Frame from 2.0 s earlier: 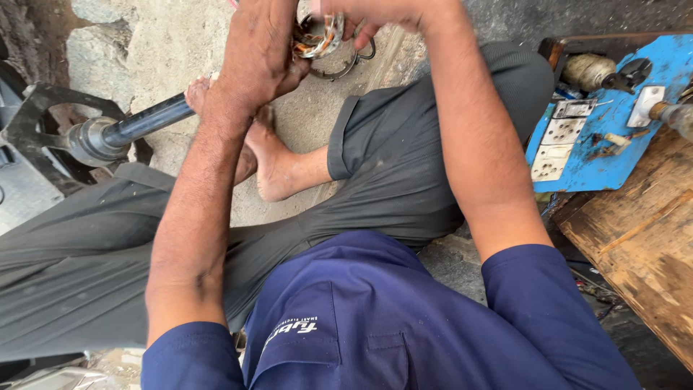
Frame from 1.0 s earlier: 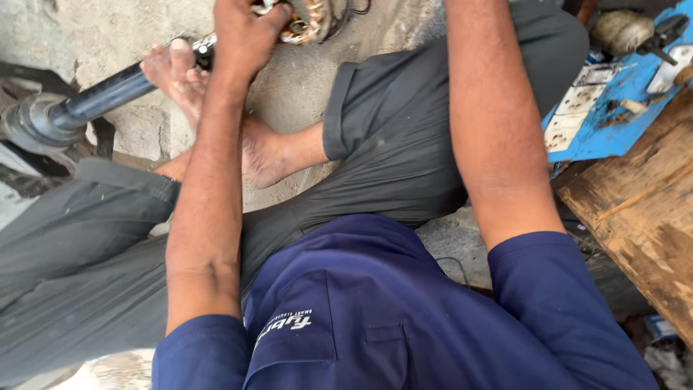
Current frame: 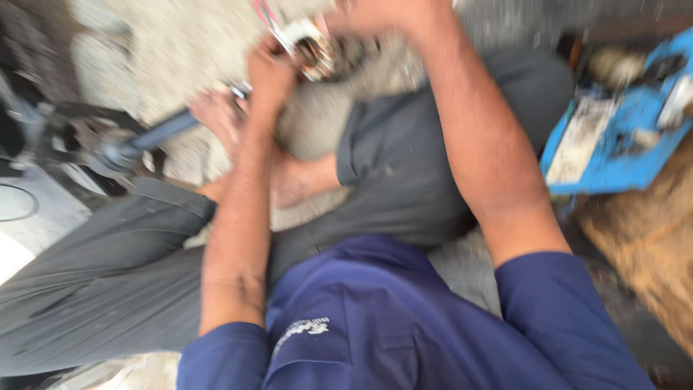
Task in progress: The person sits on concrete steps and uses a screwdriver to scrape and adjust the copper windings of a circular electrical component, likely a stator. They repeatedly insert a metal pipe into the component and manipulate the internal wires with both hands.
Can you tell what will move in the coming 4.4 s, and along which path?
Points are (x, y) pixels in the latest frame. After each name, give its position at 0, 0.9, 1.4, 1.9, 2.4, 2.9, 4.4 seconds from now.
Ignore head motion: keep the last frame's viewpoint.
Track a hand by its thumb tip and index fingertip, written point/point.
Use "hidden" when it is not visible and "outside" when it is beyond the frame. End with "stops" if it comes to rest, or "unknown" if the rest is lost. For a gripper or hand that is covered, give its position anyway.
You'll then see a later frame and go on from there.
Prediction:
copper-wound circular stator: (314, 50) (302, 8) outside (303, 7) (305, 11) (307, 13) (307, 3)
left hand: (306, 53)/(301, 41) (291, 14)/(277, 8) (292, 8)/outside (298, 19)/(282, 12) (299, 23)/(281, 13) (298, 18)/(286, 7) (296, 10)/(286, 1)
right hand: (320, 43)/(346, 22) (312, 6)/(324, 6) (313, 7)/(328, 7) (314, 13)/outside (321, 11)/outside (322, 7)/outside (319, 4)/outside

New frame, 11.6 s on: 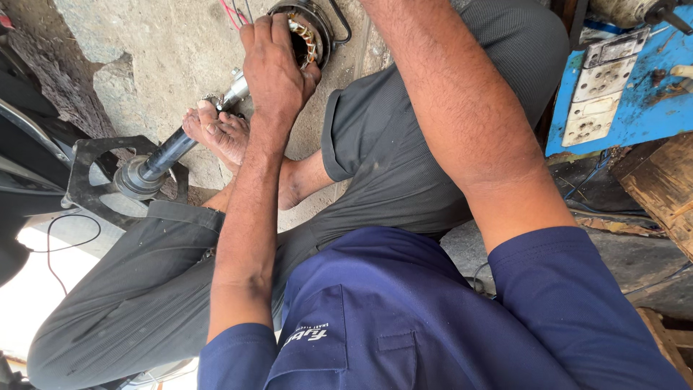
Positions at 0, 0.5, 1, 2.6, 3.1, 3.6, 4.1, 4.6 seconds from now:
copper-wound circular stator: (297, 43) (293, 40) (281, 36) (281, 36) (281, 36) (281, 36) hidden hidden
short grey metal pipe: hidden hidden hidden hidden hidden hidden outside (222, 12)
left hand: (307, 70)/(279, 16) (303, 68)/(275, 10) (229, 60)/(224, 53) unknown

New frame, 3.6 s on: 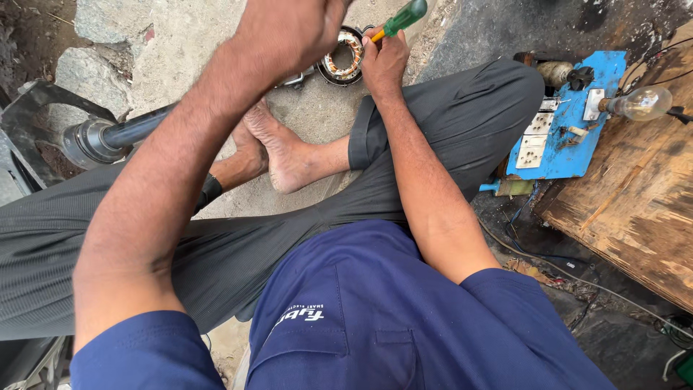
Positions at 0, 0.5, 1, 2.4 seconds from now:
green and yellow screwdriver: (386, 30) (383, 33) (372, 44) (391, 57)
short grey metal pipe: hidden (388, 6) (361, 14) hidden
left hand: (342, 0)/(334, 1) (358, 40)/(380, 2) (353, 38)/(372, 0) (378, 44)/(371, 39)
right hand: (369, 38)/(371, 35) (366, 45)/(368, 41) (368, 44)/(370, 41) (374, 58)/(375, 58)

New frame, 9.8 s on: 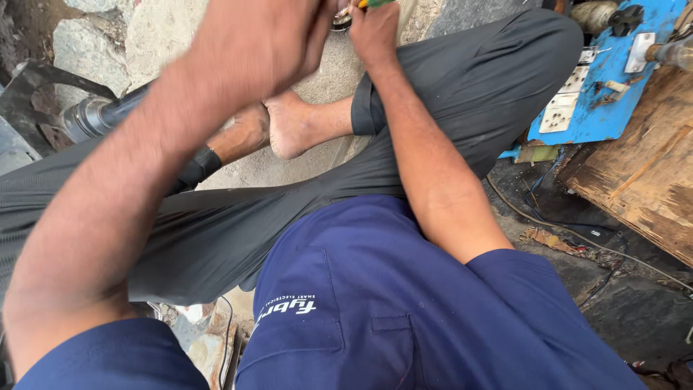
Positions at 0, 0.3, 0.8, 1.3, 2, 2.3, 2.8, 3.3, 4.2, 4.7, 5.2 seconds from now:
green and yellow screwdriver: (367, 3) (364, 21) hidden hidden outside outside outside outside outside outside outside
right hand: (351, 2)/(359, 2) (349, 7)/outside outside outside outside outside outside outside outside outside outside

